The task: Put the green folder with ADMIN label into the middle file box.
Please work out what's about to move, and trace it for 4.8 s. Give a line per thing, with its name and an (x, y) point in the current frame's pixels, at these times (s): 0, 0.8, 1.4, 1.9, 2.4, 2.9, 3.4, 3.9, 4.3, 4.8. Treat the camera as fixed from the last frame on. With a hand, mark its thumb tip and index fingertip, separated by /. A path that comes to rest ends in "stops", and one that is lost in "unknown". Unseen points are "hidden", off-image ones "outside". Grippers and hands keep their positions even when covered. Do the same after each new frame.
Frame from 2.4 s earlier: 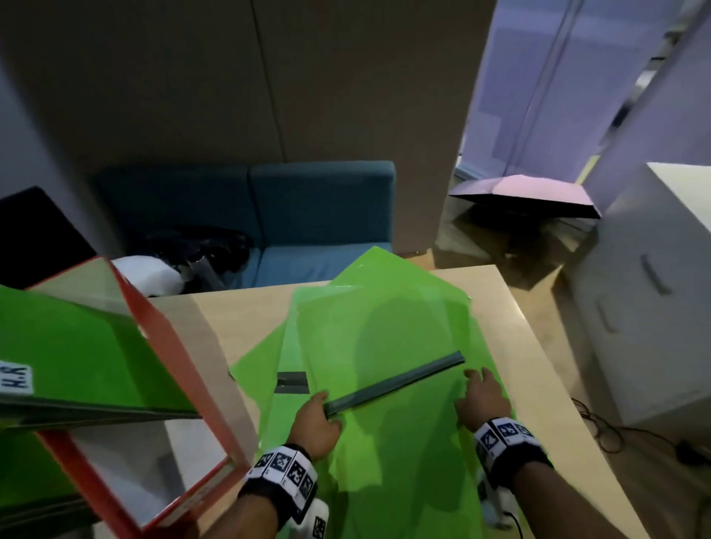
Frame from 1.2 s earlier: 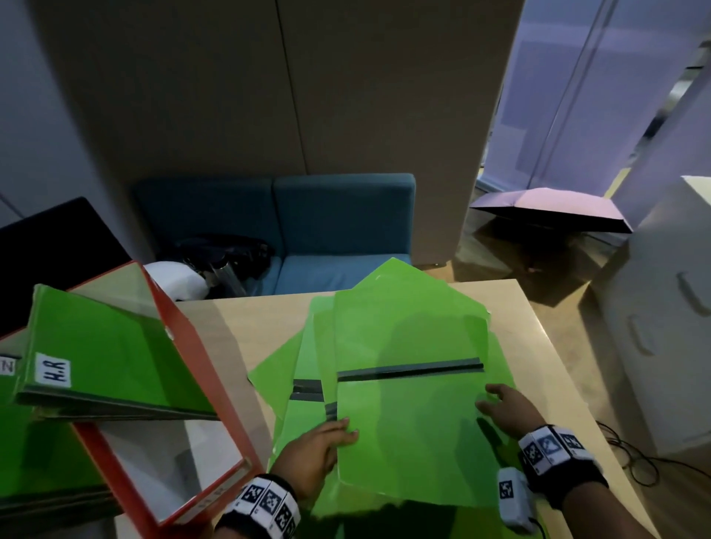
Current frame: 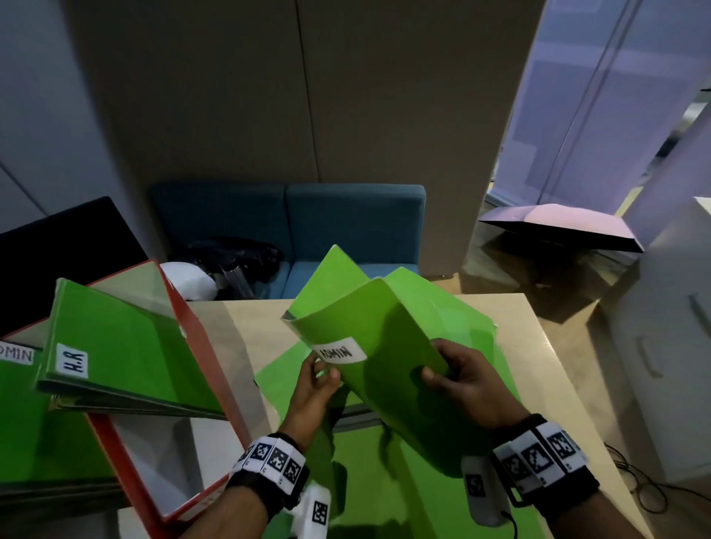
green folder labeled ADMIN: (389, 356) (375, 367) (158, 325) outside outside outside (42, 403) (49, 411) stops
left hand: (337, 371)/(329, 352) (330, 363)/(321, 343) (56, 380)/(74, 370) unknown
right hand: (420, 373)/(413, 364) (440, 334)/(452, 294) (145, 476)/(161, 373) outside outside outside outside/(31, 450) outside/(32, 469) (9, 525)/(46, 462) (25, 501)/(42, 452)

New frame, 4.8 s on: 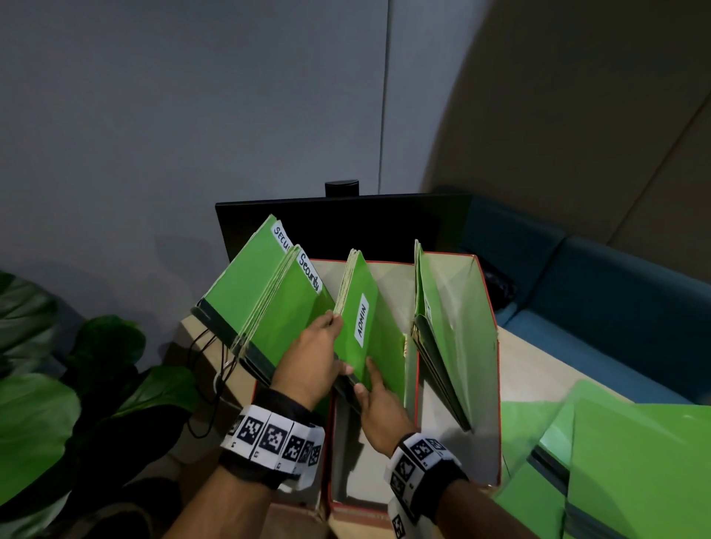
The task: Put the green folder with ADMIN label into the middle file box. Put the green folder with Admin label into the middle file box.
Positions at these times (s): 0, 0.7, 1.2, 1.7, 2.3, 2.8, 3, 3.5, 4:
green folder labeled ADMIN: (370, 325) (364, 348) stops
green folder labeled Admin: (642, 478) (642, 478) (642, 478) outside outside outside outside outside outside
left hand: (353, 364)/(340, 309) (457, 356)/(455, 309) (619, 498)/(637, 487) outside outside outside outside outside (691, 511)/outside
right hand: (358, 383)/(370, 355) (445, 417)/(433, 414) outside/(672, 530) outside outside outside outside outside outside

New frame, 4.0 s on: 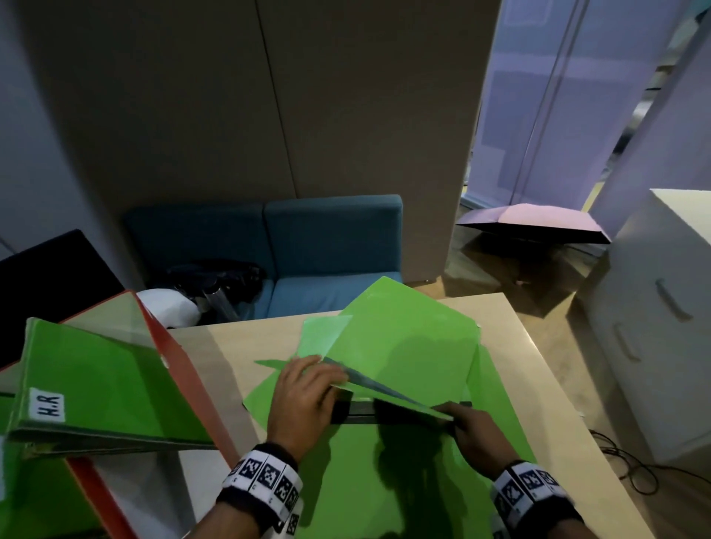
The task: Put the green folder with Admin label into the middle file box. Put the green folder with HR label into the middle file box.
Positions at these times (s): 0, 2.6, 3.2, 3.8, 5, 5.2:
green folder labeled Admin: (364, 389) outside outside outside (59, 502) (59, 502)
pale green H.R folder with black spine: (372, 428) (372, 428) (372, 428) (372, 428) (378, 414) (381, 415)
left hand: (337, 388)/(345, 374) outside outside outside (348, 466)/(360, 438) (362, 511)/(370, 467)
right hand: (449, 424)/(430, 417) outside outside outside (468, 449)/(476, 423) (473, 452)/(485, 428)

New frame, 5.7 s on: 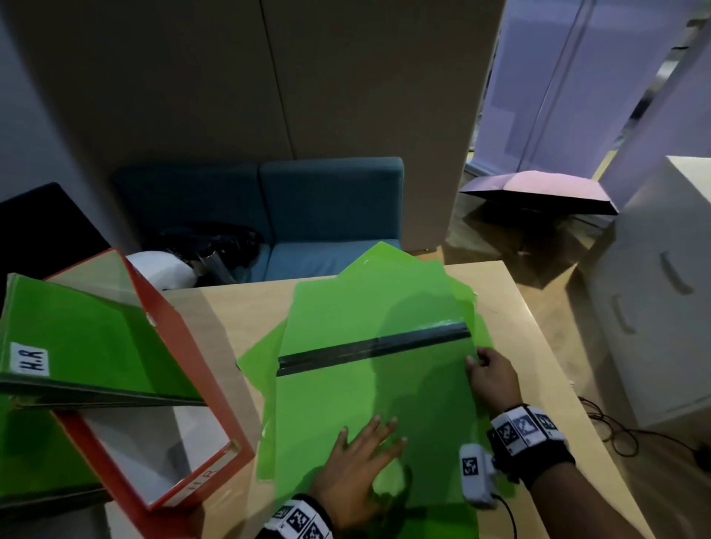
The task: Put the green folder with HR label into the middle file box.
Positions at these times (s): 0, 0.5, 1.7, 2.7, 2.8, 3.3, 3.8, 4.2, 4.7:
pale green H.R folder with black spine: (374, 361) (367, 346) (366, 298) (271, 223) (208, 210) outside hidden outside outside
left hand: (391, 505)/(406, 436) (343, 448)/(376, 390) (328, 379)/(320, 378) (266, 286)/(238, 301) (237, 296)/(214, 315) outside outside outside (10, 347)/(28, 341)
right hand: (466, 360)/(476, 351) (458, 315)/(460, 294) (438, 330)/(435, 324) (348, 317)/(366, 284) (315, 308)/(330, 273) (65, 353)/(63, 314) (3, 402)/outside (73, 351)/(61, 336) (85, 402)/(28, 358)

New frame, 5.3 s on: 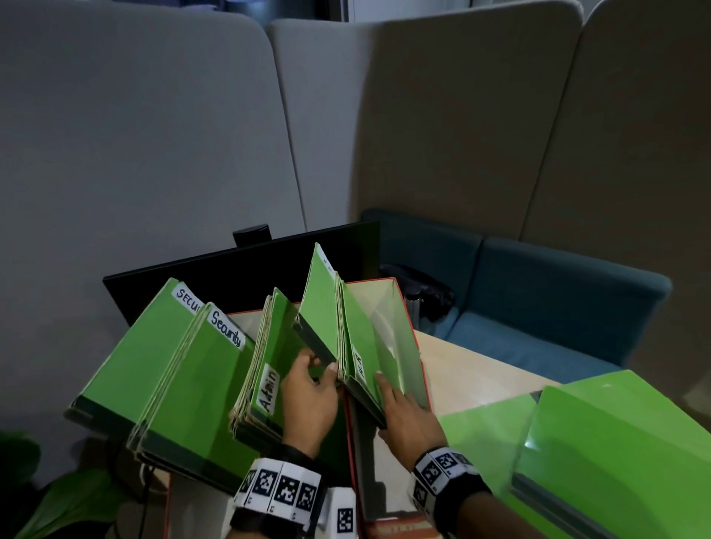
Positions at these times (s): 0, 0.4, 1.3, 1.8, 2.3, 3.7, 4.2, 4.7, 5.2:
glossy green H.R folder with grey spine: (605, 472) (605, 472) outside outside (594, 515) outside (651, 525) (578, 410) (386, 296)
left hand: (334, 363)/(318, 343) (362, 362)/(311, 323) outside/(561, 514) (537, 536)/(530, 505) (499, 500)/(494, 476) (564, 531)/(584, 475) outside (557, 469)/(541, 472) (379, 329)/(374, 292)
right hand: (380, 426)/(377, 368) (391, 415)/(379, 391) outside outside outside outside outside (634, 467)/(671, 470) (446, 414)/(448, 353)

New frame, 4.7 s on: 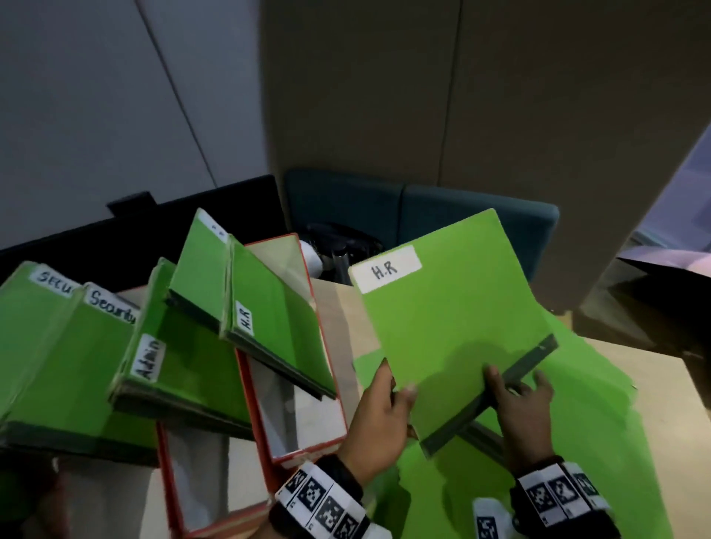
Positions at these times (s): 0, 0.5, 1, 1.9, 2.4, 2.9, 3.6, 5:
glossy green H.R folder with grey spine: (450, 328) (251, 246) (242, 271) (271, 307) (268, 313) stops
green H.R folder with label by spine: (472, 467) (472, 467) (472, 467) (472, 467) (472, 467) (506, 448) (533, 462) (521, 455)
left hand: (415, 378)/(406, 384) (173, 273)/(182, 239) (206, 289)/(182, 238) (243, 349)/(232, 297) (319, 347)/(318, 301) (415, 425)/(420, 400) (421, 434)/(412, 416) (444, 515)/(458, 453)
right hand: (490, 366)/(522, 363) (300, 348)/(310, 294) (234, 368)/(233, 310) (257, 368)/(278, 339) (312, 371)/(308, 365) (569, 480)/(570, 468) (604, 524)/(588, 491) (577, 492)/(598, 495)

